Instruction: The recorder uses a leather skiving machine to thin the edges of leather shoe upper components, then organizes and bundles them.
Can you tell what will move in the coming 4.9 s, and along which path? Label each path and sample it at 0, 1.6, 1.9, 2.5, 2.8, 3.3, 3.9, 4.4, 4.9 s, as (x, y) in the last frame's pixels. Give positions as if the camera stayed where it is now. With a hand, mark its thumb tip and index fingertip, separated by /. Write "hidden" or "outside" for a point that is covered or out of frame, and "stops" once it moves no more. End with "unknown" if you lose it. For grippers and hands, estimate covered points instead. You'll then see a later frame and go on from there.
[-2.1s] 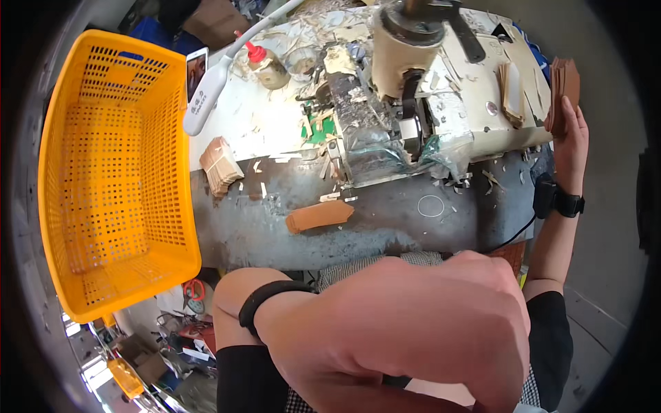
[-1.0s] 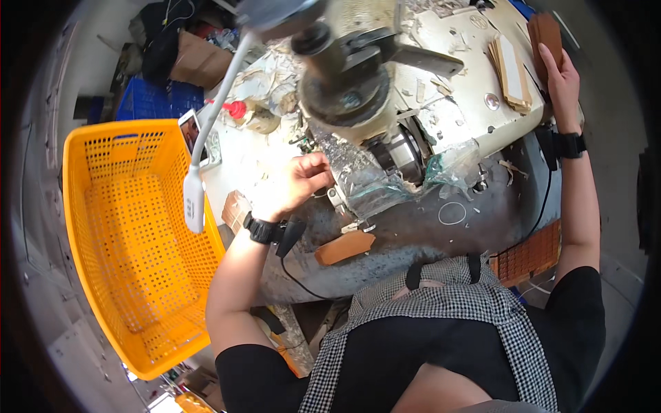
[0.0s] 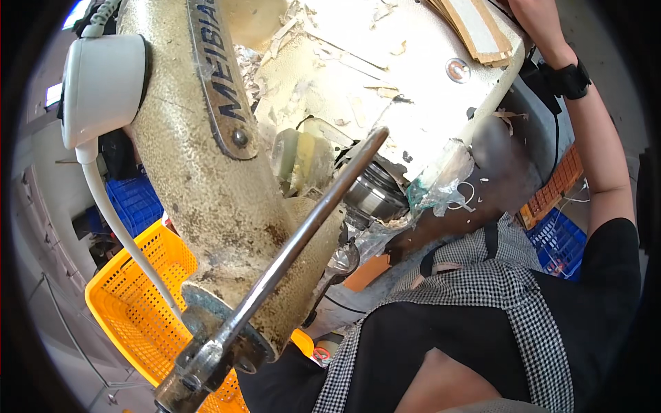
stack of brown leather pieces: hidden hidden hidden hidden hidden outside outside (431, 286) (424, 306)
left hand: (276, 226)/(274, 211) (266, 263)/(249, 240) (264, 262)/(246, 238) (264, 261)/(241, 236) (266, 264)/(239, 237) (265, 253)/(234, 224) (223, 196)/(200, 182) (431, 319)/(410, 304) (414, 313)/(409, 294)

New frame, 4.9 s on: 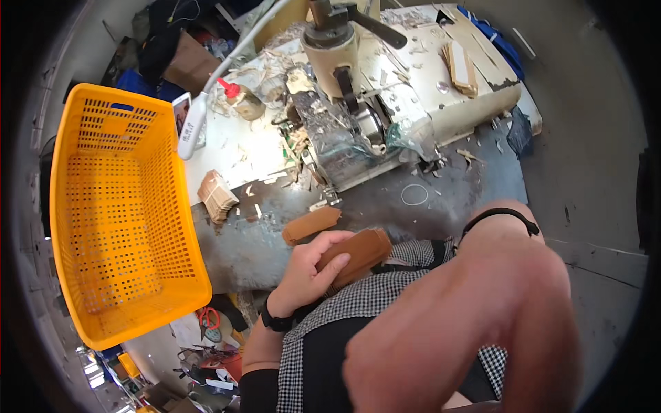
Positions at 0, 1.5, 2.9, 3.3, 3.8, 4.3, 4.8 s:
stack of brown leather pieces: (357, 255) (352, 248) (334, 179) (338, 183) (338, 186) (330, 188) (328, 191)
left hand: (346, 257)/(349, 237) (340, 244)/(337, 238) (328, 166)/(323, 174) (331, 169)/(327, 177) (330, 171)/(324, 181) (323, 172)/(319, 183) (321, 176)/(313, 190)
right hand: (459, 397)/(390, 374) (478, 379)/(468, 370) (378, 146)/(382, 142) (375, 124)/(385, 109) (384, 135)/(394, 124) (388, 112)/(406, 109) (411, 89)/(406, 89)

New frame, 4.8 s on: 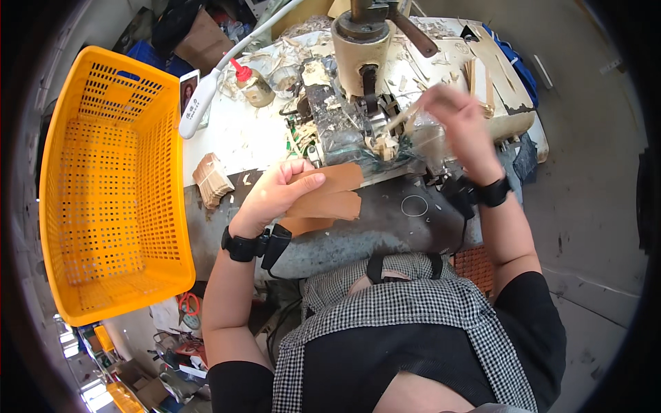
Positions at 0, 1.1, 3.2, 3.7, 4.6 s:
stack of brown leather pieces: (328, 191) (332, 177) (348, 184) (337, 176) (337, 166)
left hand: (323, 175)/(314, 188) (321, 161)/(324, 166) (329, 157)/(326, 169) (328, 151)/(324, 165) (329, 148)/(324, 157)
right hand: (428, 99)/(423, 98) (425, 88)/(432, 83) (379, 181)/(397, 171) (435, 153)/(451, 149) (397, 152)/(401, 128)

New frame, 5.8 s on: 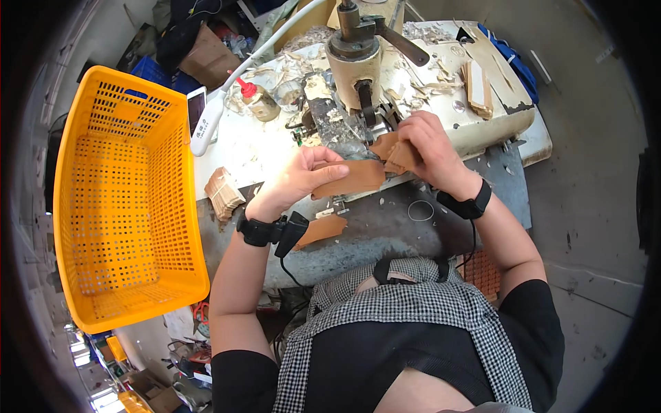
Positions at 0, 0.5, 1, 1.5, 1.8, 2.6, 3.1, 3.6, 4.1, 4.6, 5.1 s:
stack of brown leather pieces: (351, 178) (371, 167) (403, 151) (398, 157) (460, 134) (459, 153) (445, 153) (475, 86) (480, 79) (487, 82) (487, 82)
left hand: (344, 165)/(342, 172) (346, 158)/(339, 168) (333, 164)/(330, 170) (347, 151)/(338, 151) (368, 183)/(368, 181) (438, 212)/(441, 196) (438, 205)/(442, 182) (394, 213)/(402, 204) (357, 227)/(364, 219) (340, 240)/(346, 232) (327, 250)/(312, 220)
right hand: (404, 159)/(401, 135) (403, 159)/(398, 137) (412, 156)/(400, 133) (405, 160)/(402, 140) (461, 111)/(443, 105) (475, 115)/(440, 130) (446, 134)/(439, 120) (468, 74)/(489, 57) (475, 95)/(484, 63) (383, 88)/(379, 76) (396, 88)/(390, 71)

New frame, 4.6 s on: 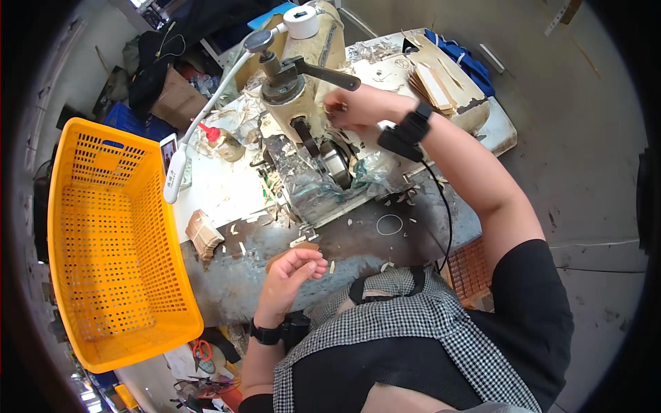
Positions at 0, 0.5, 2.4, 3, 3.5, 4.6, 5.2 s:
stack of brown leather pieces: (434, 87) (434, 87) (341, 261) (327, 224) (339, 219) (359, 208) (349, 217)
left hand: (312, 265)/(318, 256) (305, 276)/(286, 250) (349, 275)/(348, 250) (305, 215)/(301, 190) (311, 211)/(301, 187) (255, 150)/(253, 144) (321, 217)/(330, 187)
right hand: (332, 115)/(327, 104) (344, 113)/(337, 97) (336, 235)/(334, 220) (338, 258)/(335, 241) (337, 247)/(328, 214) (360, 222)/(357, 188) (339, 223)/(343, 199)

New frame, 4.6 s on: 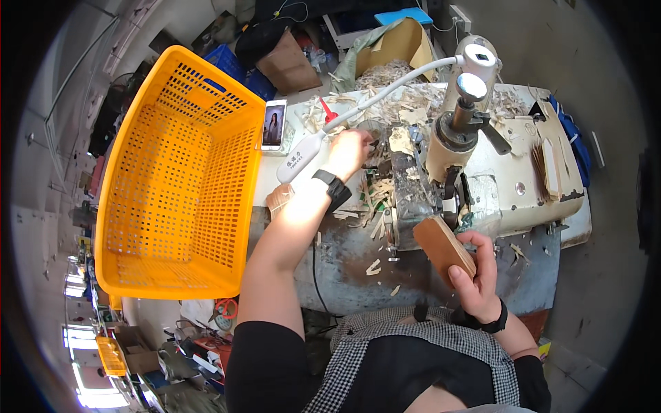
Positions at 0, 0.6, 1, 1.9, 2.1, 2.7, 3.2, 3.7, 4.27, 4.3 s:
stack of brown leather pieces: (444, 248) (432, 258) (423, 253) (438, 240) (437, 239) (441, 237) stops
left hand: (367, 150)/(367, 143) (416, 247)/(438, 226) (410, 239)/(426, 223) (412, 238)/(429, 225) (410, 242)/(431, 226) (406, 244)/(433, 225) (407, 244)/(433, 224) stops
right hand: (452, 270)/(461, 238) (433, 263)/(444, 241) (423, 263)/(438, 241) (427, 260)/(441, 242) (426, 262)/(441, 246) (428, 261)/(442, 246) (430, 258)/(443, 242) stops

